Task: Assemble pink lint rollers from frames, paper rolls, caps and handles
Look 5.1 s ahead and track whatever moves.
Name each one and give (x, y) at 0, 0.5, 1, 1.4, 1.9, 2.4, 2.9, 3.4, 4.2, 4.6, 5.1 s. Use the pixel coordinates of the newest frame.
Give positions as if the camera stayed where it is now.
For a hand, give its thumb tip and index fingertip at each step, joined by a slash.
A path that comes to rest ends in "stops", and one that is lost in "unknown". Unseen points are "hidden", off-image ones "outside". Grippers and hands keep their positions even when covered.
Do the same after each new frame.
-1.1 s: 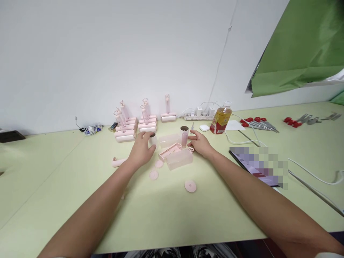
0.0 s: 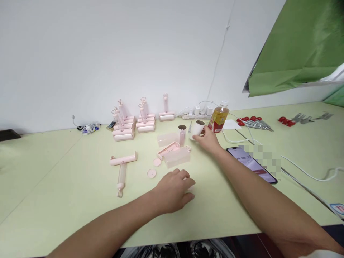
white paper roll: (197, 130) (194, 134) stops
pink lint roller frame: (124, 159) (124, 159) (124, 165) (124, 162) (136, 166) (139, 176) (129, 163) (132, 172) (126, 166) stops
translucent pink handle tube: (122, 174) (122, 174) (122, 174) (125, 182) (160, 167) (164, 171) (174, 151) (165, 163) (167, 176) (167, 176) (159, 176)
pink handle plug with loop: (120, 190) (120, 190) (120, 190) (123, 201) (148, 187) (177, 170) hidden hidden hidden (177, 174) (179, 175)
left hand: (192, 195)/(193, 189) (145, 155)/(148, 153) (135, 166)/(135, 169) (134, 165)/(130, 165) (148, 152)/(146, 156) (148, 172)/(158, 168) (140, 161)/(137, 162) (132, 172)/(132, 172) (170, 180)/(169, 176) (170, 181)/(168, 178) (167, 179)/(168, 176)
right hand: (194, 135)/(198, 131) (192, 141)/(196, 135) (199, 138)/(202, 127) (163, 170)/(162, 169) (168, 174)/(161, 171) (174, 170)/(168, 170) (185, 153)/(178, 152) (175, 163)/(172, 170) (168, 176)/(172, 185) (165, 177)/(181, 186) (173, 179)/(189, 183)

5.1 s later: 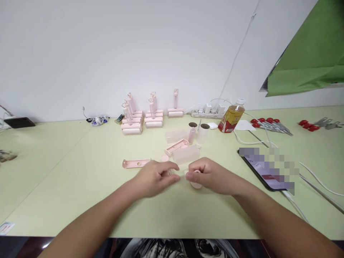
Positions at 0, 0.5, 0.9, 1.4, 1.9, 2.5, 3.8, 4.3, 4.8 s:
translucent pink handle tube: (169, 173) (166, 158) (161, 149) (155, 156) (143, 124) (158, 134) stops
pink handle plug with loop: (192, 173) (192, 160) (188, 165) (187, 166) stops
round pink end cap: (196, 184) (196, 184) (196, 184) (196, 184) (196, 184) (196, 184) (180, 189) (182, 188) (181, 186)
left hand: (177, 176)/(177, 173) (169, 164)/(172, 153) (160, 156)/(157, 143) (156, 149)/(153, 141) (148, 133)/(144, 132) (162, 135)/(157, 127) (145, 164)/(146, 160) (142, 156)/(144, 160) (148, 167)/(144, 171)
right hand: (185, 176)/(201, 182) (188, 163)/(201, 164) (186, 165)/(194, 169) (186, 167)/(192, 170) (186, 167)/(191, 170) (189, 168)/(190, 163) (184, 198)/(179, 190) (187, 194)/(184, 190) (187, 189)/(182, 191)

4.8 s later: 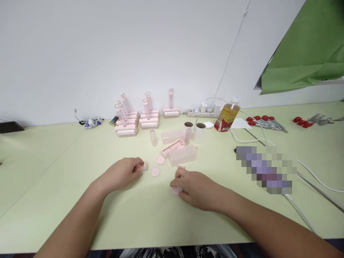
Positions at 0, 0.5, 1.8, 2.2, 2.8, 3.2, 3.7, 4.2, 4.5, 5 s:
white paper roll: (199, 133) (199, 133) (199, 133) (199, 133) (199, 133) (199, 133) (199, 133) (199, 133) (198, 133) (209, 131)
translucent pink roller cover: (183, 156) (183, 156) (171, 162) (142, 146) (136, 146) stops
left hand: (142, 171)/(138, 174) (138, 168)/(138, 176) (161, 168)/(161, 153) (140, 151)/(140, 136) (140, 144)/(142, 135) (148, 156)/(153, 152) (137, 146)/(140, 144) (137, 145)/(139, 141) (144, 152)/(148, 149) (155, 175)/(154, 180)
right hand: (183, 192)/(178, 194) (181, 191)/(177, 193) (183, 169)/(181, 159) (182, 164)/(179, 152) (187, 162)/(179, 160) (183, 191)/(182, 193) (182, 184)/(183, 191) (199, 139)/(197, 129) (201, 137)/(201, 126) (209, 131)/(217, 122)

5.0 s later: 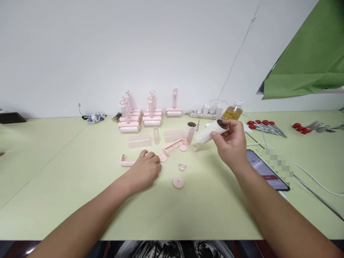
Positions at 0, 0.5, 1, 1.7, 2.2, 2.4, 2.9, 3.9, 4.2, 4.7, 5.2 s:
white paper roll: (212, 132) (170, 193) (176, 174) (180, 172) (180, 173) (180, 173) (181, 172) (157, 157) (156, 155) (164, 158) (168, 161)
round pink end cap: (178, 182) hidden hidden hidden hidden hidden hidden (187, 178) (180, 178) (181, 162) (184, 158)
round pink end cap: (158, 171) (159, 174) (162, 156) (170, 166) (171, 167) (170, 168) (173, 165) hidden hidden hidden hidden
left hand: (157, 171)/(156, 177) (159, 176)/(155, 178) (160, 159)/(165, 155) (167, 171)/(169, 165) (170, 173)/(174, 166) (168, 173)/(173, 165) (169, 178)/(177, 166) (142, 147)/(146, 150) (141, 145)/(145, 148) (150, 149)/(153, 153) (164, 162)/(163, 160)
right hand: (212, 132)/(221, 123) (171, 209)/(166, 187) (175, 181)/(173, 169) (170, 180)/(168, 167) (171, 181)/(167, 167) (171, 182)/(167, 167) (174, 176)/(171, 167) (191, 178)/(189, 181) (183, 183)/(178, 178) (182, 169)/(181, 156) (187, 163)/(186, 152)

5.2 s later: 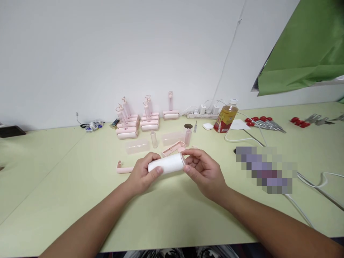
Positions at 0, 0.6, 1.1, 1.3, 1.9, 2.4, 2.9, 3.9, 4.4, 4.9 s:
white paper roll: (166, 166) (170, 166) (169, 168) (174, 175) (184, 166) (193, 153) (186, 159) (181, 170) (181, 175) (175, 183)
pink lint roller frame: (127, 170) (127, 170) (127, 170) (127, 170) (130, 169) (132, 169) (146, 176) (148, 190) (168, 192) (166, 195)
round pink end cap: (183, 161) (177, 153) (174, 152) (178, 157) (186, 150) (176, 157) (174, 168) (180, 188) (183, 195) (179, 204)
round pink end cap: hidden hidden hidden hidden (182, 178) (206, 150) (196, 150) (183, 151) (177, 156) (171, 163)
left hand: (162, 167)/(161, 165) (168, 175)/(170, 166) (169, 173)/(171, 171) (174, 177)/(175, 176) (154, 159)/(152, 157) (128, 164)/(120, 162) (138, 171)/(136, 172) (155, 169)/(153, 172) (166, 160)/(160, 172) (167, 161)/(164, 171)
right hand: (185, 167)/(183, 155) (194, 161)/(201, 143) (179, 179)/(179, 151) (172, 197)/(171, 157) (185, 181)/(184, 152) (209, 143)/(187, 145) (197, 146)/(178, 154) (187, 151)/(175, 159) (177, 164)/(176, 159) (169, 180)/(168, 169)

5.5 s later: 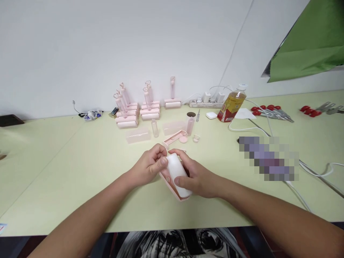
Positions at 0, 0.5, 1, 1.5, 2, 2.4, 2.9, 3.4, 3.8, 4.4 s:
white paper roll: (179, 176) (182, 175) (186, 182) (187, 186) (182, 179) (183, 177) (182, 178) (183, 178) (175, 175) (165, 163)
pink lint roller frame: (170, 183) (177, 182) (181, 191) (184, 197) (178, 186) (178, 183) (179, 185) (179, 186) (172, 183) (168, 172)
round pink end cap: (185, 196) (194, 197) (202, 199) (204, 203) hidden hidden hidden hidden hidden (178, 159)
round pink end cap: (172, 156) (170, 161) (170, 169) (172, 173) (170, 173) (170, 169) (169, 170) (169, 169) (160, 168) hidden
left hand: (169, 159)/(165, 159) (168, 174)/(166, 166) (164, 179)/(164, 178) (166, 185)/(166, 184) (169, 185)/(163, 175) (171, 185)/(172, 165) (171, 186)/(171, 169) (172, 181)/(166, 172) (169, 181)/(168, 168) (169, 175)/(172, 161)
right hand: (174, 181)/(168, 154) (182, 185)/(170, 168) (187, 190)/(176, 177) (192, 197)/(176, 181) (190, 191)/(166, 165) (189, 186)/(166, 158) (190, 187)/(167, 157) (190, 188)/(166, 160) (178, 189)/(167, 152) (174, 165)/(170, 153)

